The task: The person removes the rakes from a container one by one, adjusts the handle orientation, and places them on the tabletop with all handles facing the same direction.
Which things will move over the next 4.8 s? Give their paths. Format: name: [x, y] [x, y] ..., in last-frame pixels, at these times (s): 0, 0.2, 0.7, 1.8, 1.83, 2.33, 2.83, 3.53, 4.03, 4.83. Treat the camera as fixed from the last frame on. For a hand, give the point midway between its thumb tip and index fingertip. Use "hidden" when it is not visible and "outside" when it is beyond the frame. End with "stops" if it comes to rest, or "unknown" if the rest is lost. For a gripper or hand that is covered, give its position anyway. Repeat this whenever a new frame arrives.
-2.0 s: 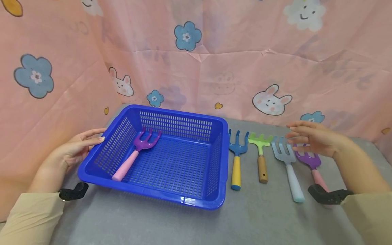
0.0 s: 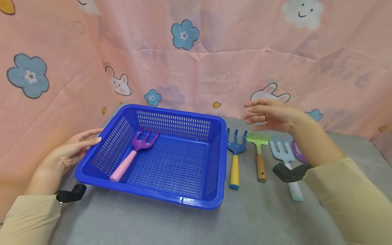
right hand: [251, 108] [243, 107] [230, 107] [195, 113] [195, 113] [183, 118] [173, 123] [160, 139] [153, 145] [147, 152]

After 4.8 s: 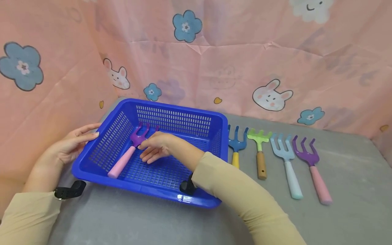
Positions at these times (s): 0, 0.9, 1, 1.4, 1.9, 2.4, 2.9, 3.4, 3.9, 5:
purple hand rake with pink handle: [133, 148] [133, 148] [133, 148] [132, 149] [132, 148] [133, 146] [132, 143] [132, 136] [138, 128] [154, 124]
right hand: [146, 149] [139, 150] [139, 151] [136, 153] [134, 155] [135, 152] [136, 150] [138, 142] [143, 135] [159, 130]

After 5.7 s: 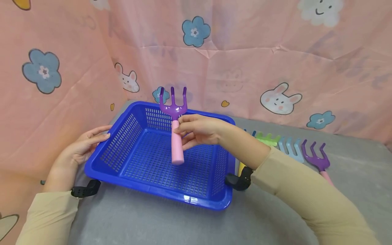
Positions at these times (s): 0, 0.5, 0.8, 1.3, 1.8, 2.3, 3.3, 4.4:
purple hand rake with pink handle: [175, 123] [187, 123] [191, 125] [204, 127] [207, 128] [213, 127] [230, 129] [247, 131]
right hand: [181, 130] [193, 130] [197, 131] [209, 133] [212, 134] [219, 133] [233, 134] [250, 136]

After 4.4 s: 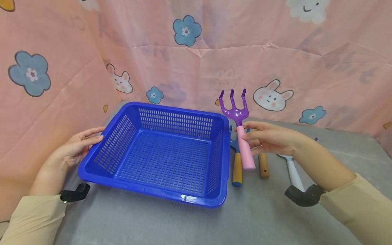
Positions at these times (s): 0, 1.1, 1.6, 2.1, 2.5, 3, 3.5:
purple hand rake with pink handle: [240, 128] [253, 130] [257, 130] [263, 130] [269, 130] [276, 130] [282, 128]
right hand: [243, 133] [256, 134] [260, 133] [267, 133] [274, 133] [280, 133] [286, 132]

